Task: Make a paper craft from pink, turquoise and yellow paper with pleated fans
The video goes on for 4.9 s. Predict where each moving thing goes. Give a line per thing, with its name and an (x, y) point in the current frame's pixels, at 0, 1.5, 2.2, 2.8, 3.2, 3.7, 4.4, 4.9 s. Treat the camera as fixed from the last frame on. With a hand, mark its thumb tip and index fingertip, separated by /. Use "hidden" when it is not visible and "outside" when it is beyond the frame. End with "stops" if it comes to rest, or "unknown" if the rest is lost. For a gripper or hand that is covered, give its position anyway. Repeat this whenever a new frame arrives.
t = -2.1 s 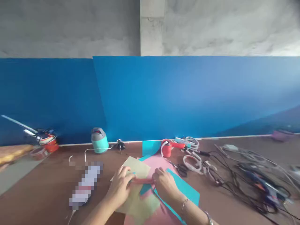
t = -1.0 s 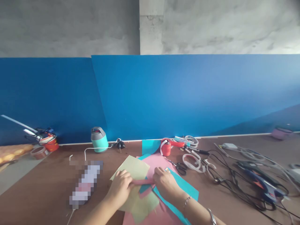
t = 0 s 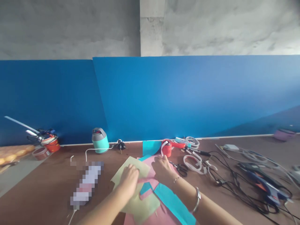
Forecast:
pleated pink, turquoise and yellow paper fan: (146, 179) (143, 180) (157, 156) (149, 168) (148, 169) (143, 170) (155, 169) (150, 158)
left hand: (135, 182)/(138, 179) (139, 199)/(138, 182) (140, 159)/(135, 153) (148, 161)/(148, 169) (147, 160)/(149, 161) (143, 157)/(146, 160) (157, 168)/(156, 173) (145, 160)/(147, 162)
right hand: (156, 173)/(153, 171) (166, 174)/(160, 171) (156, 159)/(157, 162) (148, 170)/(150, 175) (147, 170)/(149, 178) (152, 165)/(148, 170) (157, 161)/(155, 164) (162, 158)/(162, 165)

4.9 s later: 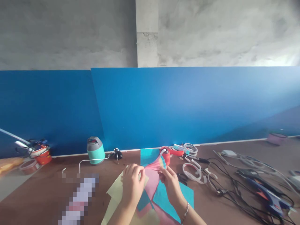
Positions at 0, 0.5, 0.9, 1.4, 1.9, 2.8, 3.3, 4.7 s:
pleated pink, turquoise and yellow paper fan: (148, 167) (143, 171) (142, 172) (125, 171) (138, 171) (133, 174) stops
turquoise paper sheet: (169, 199) (169, 199) (169, 199) (169, 199) (169, 199) (181, 205) hidden (151, 193)
left hand: (143, 171)/(145, 172) (137, 165)/(138, 165) (136, 168)/(138, 165) (131, 164)/(131, 164) (135, 172)/(139, 166) outside/(167, 198) (150, 207)/(157, 189) (137, 208)/(147, 205)
right hand: (161, 167)/(161, 175) (147, 181)/(146, 188) (146, 181)/(147, 187) (161, 166)/(158, 170) (170, 185)/(169, 176) (178, 182)/(182, 186) unknown

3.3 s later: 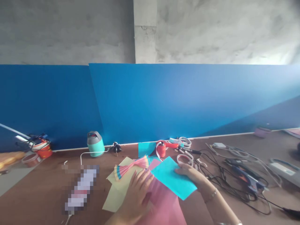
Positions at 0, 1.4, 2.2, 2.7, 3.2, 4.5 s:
left hand: (147, 192)/(153, 176) (136, 193)/(144, 191) (133, 193)/(138, 193) (134, 186)/(131, 191) (133, 187)/(130, 193) (136, 186)/(134, 191)

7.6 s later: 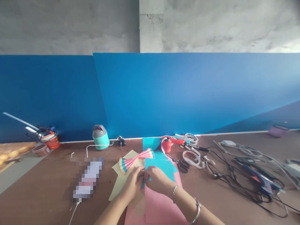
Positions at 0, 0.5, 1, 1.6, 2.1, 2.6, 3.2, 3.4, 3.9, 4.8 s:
left hand: (144, 176)/(147, 169) (143, 181)/(147, 172) (143, 181)/(147, 172) (143, 182)/(147, 174) (143, 181)/(147, 173) (145, 179)/(148, 171) (138, 185)/(149, 169) (140, 180)/(146, 167) stops
right hand: (150, 180)/(145, 182) (148, 183)/(147, 186) (150, 184)/(148, 188) (149, 184)/(150, 189) (150, 183)/(149, 187) (153, 178)/(151, 174) (155, 180)/(150, 176) (151, 181)/(145, 179) (149, 182)/(149, 187) (155, 184)/(154, 189)

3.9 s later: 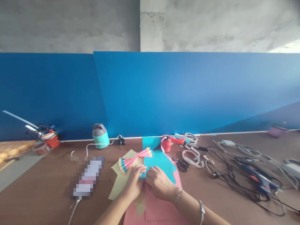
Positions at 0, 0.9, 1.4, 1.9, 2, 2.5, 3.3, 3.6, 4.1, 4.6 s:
turquoise paper sheet: (158, 166) (156, 166) (156, 168) (148, 166) (148, 167) (149, 168) (151, 168) (152, 169) (148, 168) (148, 169)
narrow turquoise paper strip: hidden (152, 187) (160, 192) (154, 193) (153, 192) (155, 194) (153, 198) (161, 200) (154, 201) (165, 206)
left hand: (141, 180)/(147, 170) (141, 180)/(148, 171) (140, 180)/(148, 172) (144, 179)/(153, 169) (144, 180)/(154, 171) (145, 181)/(153, 170) (143, 183)/(154, 170) stops
right hand: (148, 181)/(149, 185) (154, 183)/(153, 188) (170, 185)/(158, 184) (155, 181)/(152, 185) (155, 181)/(153, 187) (161, 184)/(158, 190) (158, 185)/(157, 191) (165, 189)/(161, 193) (158, 183)/(156, 188) (168, 187)/(158, 187)

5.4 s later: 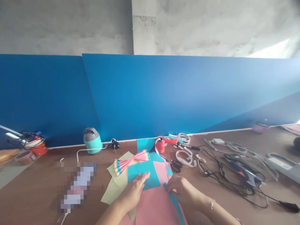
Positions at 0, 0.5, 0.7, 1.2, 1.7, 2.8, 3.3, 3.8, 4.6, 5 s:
narrow turquoise paper strip: (176, 205) (162, 161) (164, 162) hidden hidden hidden hidden hidden hidden hidden
left hand: (142, 186)/(150, 174) (138, 190)/(141, 191) (136, 188)/(140, 193) (135, 190)/(141, 192) (136, 184)/(136, 189) (134, 182)/(132, 189) (135, 181)/(132, 188) (133, 181)/(134, 183) (145, 198)/(149, 186) (133, 202)/(135, 186)
right hand: (175, 192)/(168, 196) (169, 161)/(165, 159) (168, 162)/(166, 160) (154, 185)/(153, 185) (157, 180)/(158, 185) (158, 181)/(160, 184) (159, 181)/(159, 184) (159, 181)/(159, 183) (153, 180)/(154, 177) (162, 179)/(161, 170)

